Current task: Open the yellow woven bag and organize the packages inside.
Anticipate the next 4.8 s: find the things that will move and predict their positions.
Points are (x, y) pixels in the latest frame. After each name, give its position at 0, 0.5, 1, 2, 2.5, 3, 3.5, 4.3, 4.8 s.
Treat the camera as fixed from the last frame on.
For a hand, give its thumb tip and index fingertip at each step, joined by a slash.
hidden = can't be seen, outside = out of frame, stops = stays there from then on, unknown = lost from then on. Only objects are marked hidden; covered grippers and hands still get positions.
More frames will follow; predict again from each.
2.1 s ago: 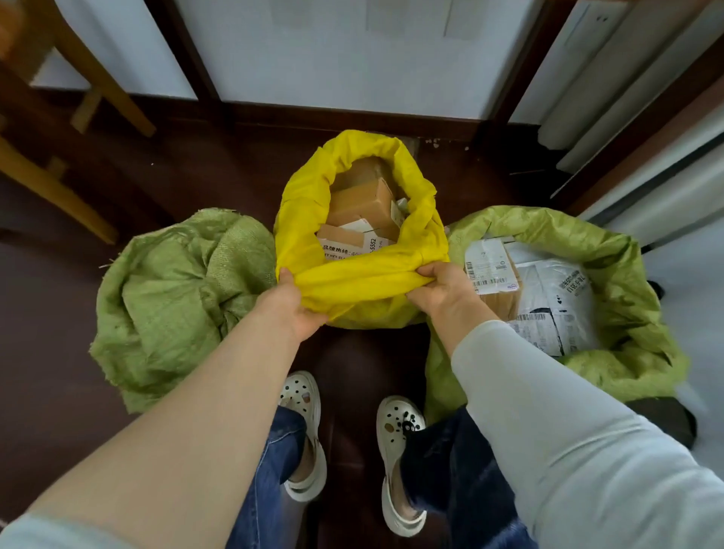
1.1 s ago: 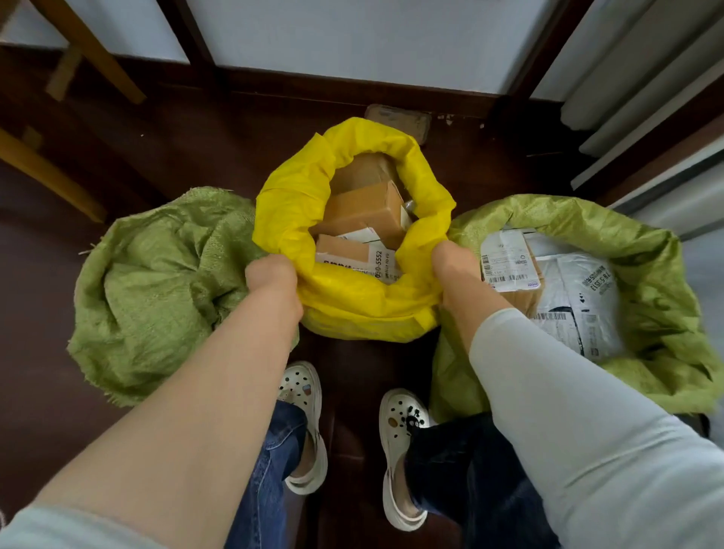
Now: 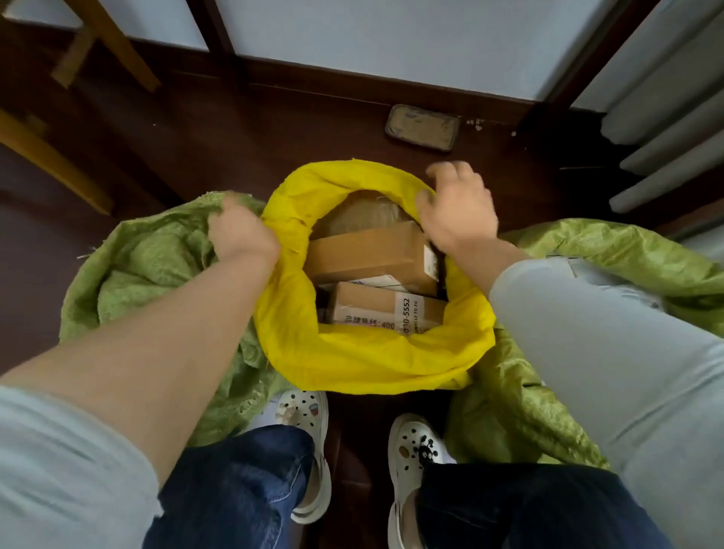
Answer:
yellow woven bag: (371, 280) (378, 296) (373, 288) (364, 258) (367, 261) (371, 263) (363, 270) (366, 288) (375, 289)
left hand: (248, 222)/(224, 197) (329, 215)/(284, 172) (299, 176)/(296, 201) (396, 337)/(403, 328) (318, 303)/(263, 319) (309, 312)/(339, 301) (273, 321)/(252, 295) (300, 331)/(257, 296) (290, 321)/(238, 278)
right hand: (421, 189)/(433, 162) (394, 160)/(401, 170) (411, 150)/(435, 160) (456, 234)/(502, 235) (422, 341)/(418, 342) (448, 344)/(429, 318) (449, 322)/(459, 284) (426, 308)/(422, 272) (377, 300)/(377, 290)

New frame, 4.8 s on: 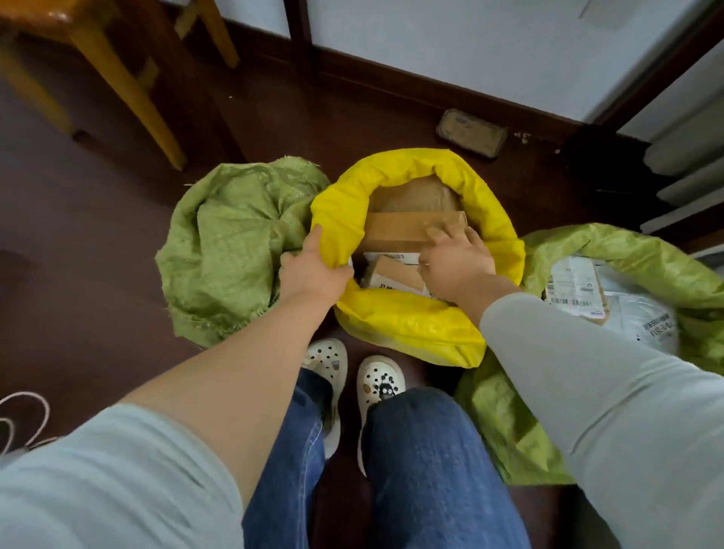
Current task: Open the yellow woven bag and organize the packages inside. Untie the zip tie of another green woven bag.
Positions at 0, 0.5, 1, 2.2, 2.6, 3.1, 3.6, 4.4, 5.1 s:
green woven bag: (240, 247) (250, 253) (261, 269) (246, 249) (242, 246) (249, 251) stops
white zip tie: hidden hidden hidden hidden hidden (154, 212) (154, 212) (154, 212) (184, 218)
left hand: (348, 264)/(310, 224) (236, 271)/(178, 283) (201, 283)/(202, 251) (213, 227)/(202, 215) (8, 196)/(31, 193) (235, 260)/(233, 245) (187, 248)/(191, 216) (218, 221)/(210, 221) (233, 236)/(210, 213)
right hand: (421, 261)/(419, 255) (305, 255)/(287, 221) (277, 231)/(268, 214) (213, 206)/(231, 223) (258, 242)/(251, 212) (244, 224)/(255, 204) (212, 242)/(237, 224) (223, 254)/(227, 251) (234, 217)/(233, 212)

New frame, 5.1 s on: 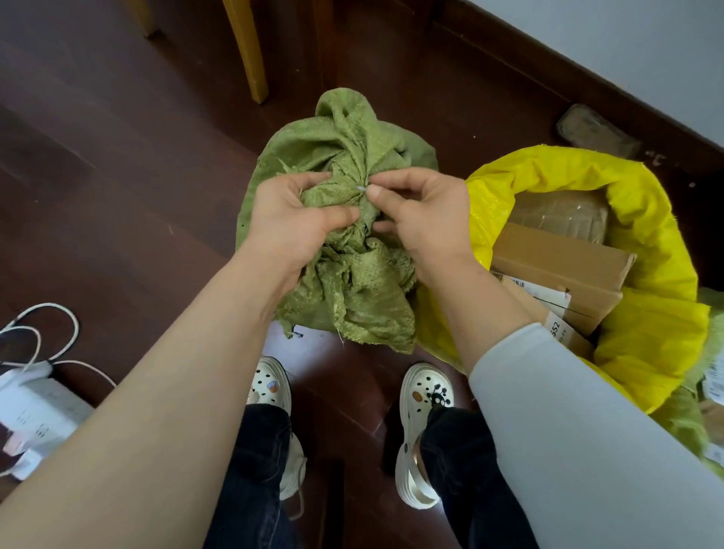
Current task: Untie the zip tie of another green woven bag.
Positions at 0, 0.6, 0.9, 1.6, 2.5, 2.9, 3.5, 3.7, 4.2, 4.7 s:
green woven bag: (339, 217) (338, 211) (336, 212) (339, 210) (351, 222) (320, 185) (296, 161) (299, 172) (321, 214) (323, 215)
white zip tie: (362, 188) (358, 176) (361, 182) (370, 173) (394, 171) hidden hidden hidden hidden (329, 166)
left hand: (364, 213)/(335, 175) (357, 205)/(343, 172) (368, 205)/(347, 175) (362, 196)/(345, 169) (392, 262)/(348, 203) (293, 196)/(326, 210) (99, 88)/(66, 76) (263, 166)/(183, 62) (276, 159)/(291, 180) (245, 150)/(219, 98)
right hand: (368, 188)/(369, 181) (374, 191)/(380, 180) (364, 186)/(360, 168) (381, 178)/(378, 172) (398, 200)/(403, 184) (379, 230)/(374, 207) (303, 167)/(310, 145) (301, 157)/(310, 138) (321, 181)/(334, 144) (328, 186)/(329, 186)

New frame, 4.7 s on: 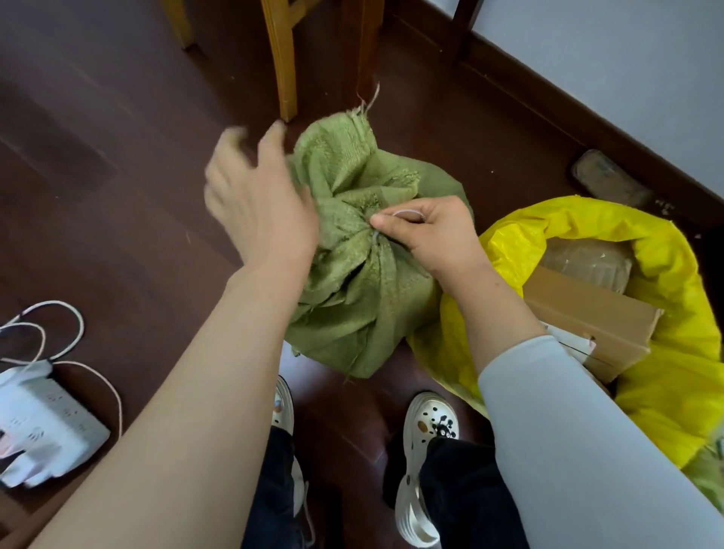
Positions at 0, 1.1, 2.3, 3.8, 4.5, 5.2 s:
white zip tie: (403, 214) (402, 215) (405, 213) (395, 250) (398, 230) (402, 226)
left hand: (297, 179)/(278, 128) (400, 237)/(393, 200) (405, 236)/(401, 197) (393, 253)/(396, 243) (391, 229)/(389, 224) (399, 226)/(406, 206)
right hand: (372, 220)/(372, 219) (411, 207)/(404, 200) (402, 216)/(402, 213) (400, 240)/(393, 235) (405, 232)/(398, 231) (408, 220)/(400, 221)

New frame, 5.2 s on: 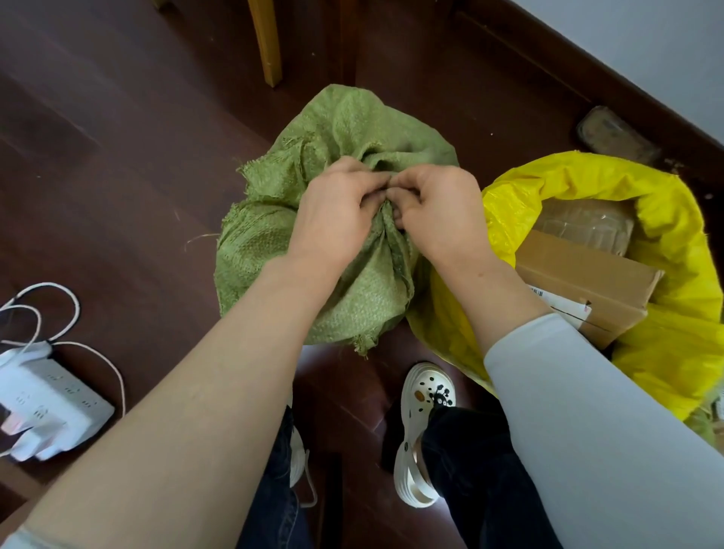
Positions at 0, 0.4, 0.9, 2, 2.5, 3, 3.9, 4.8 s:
white zip tie: (386, 190) (384, 184) (383, 179) (384, 182) (385, 177) (388, 169) (396, 173) (509, 153)
left hand: (382, 189)/(390, 168) (378, 180)/(385, 169) (375, 174)/(381, 163) (380, 178)/(387, 164) (379, 172)/(381, 162) (375, 159)/(381, 150) (327, 198)/(307, 103) (470, 154)/(472, 136)
right hand: (391, 183)/(383, 184) (391, 182)/(385, 182) (391, 179)/(385, 176) (386, 182)/(382, 182) (389, 177)/(382, 181) (397, 173)/(387, 172) (413, 158)/(405, 160) (554, 125)/(544, 123)

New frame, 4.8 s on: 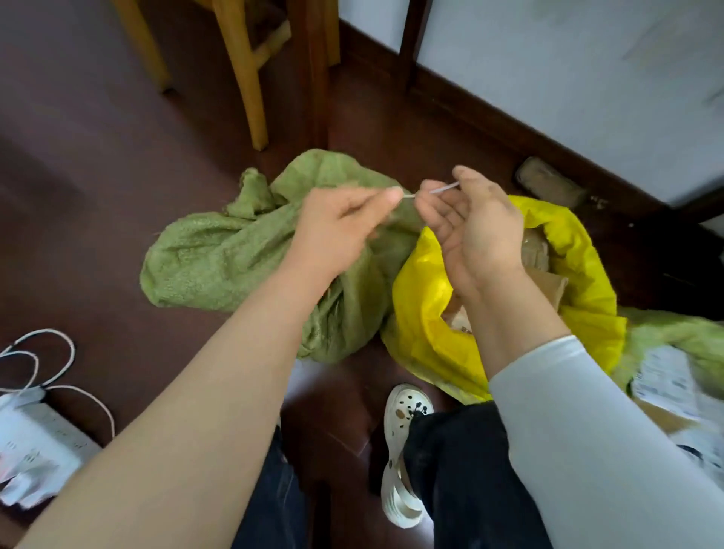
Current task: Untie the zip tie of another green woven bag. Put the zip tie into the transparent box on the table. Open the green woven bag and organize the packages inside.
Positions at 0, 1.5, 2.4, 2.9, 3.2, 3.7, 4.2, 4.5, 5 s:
green woven bag: (300, 255) (300, 255) (300, 255) (300, 255) (309, 266) (308, 239) (343, 207) (347, 232) (346, 211)

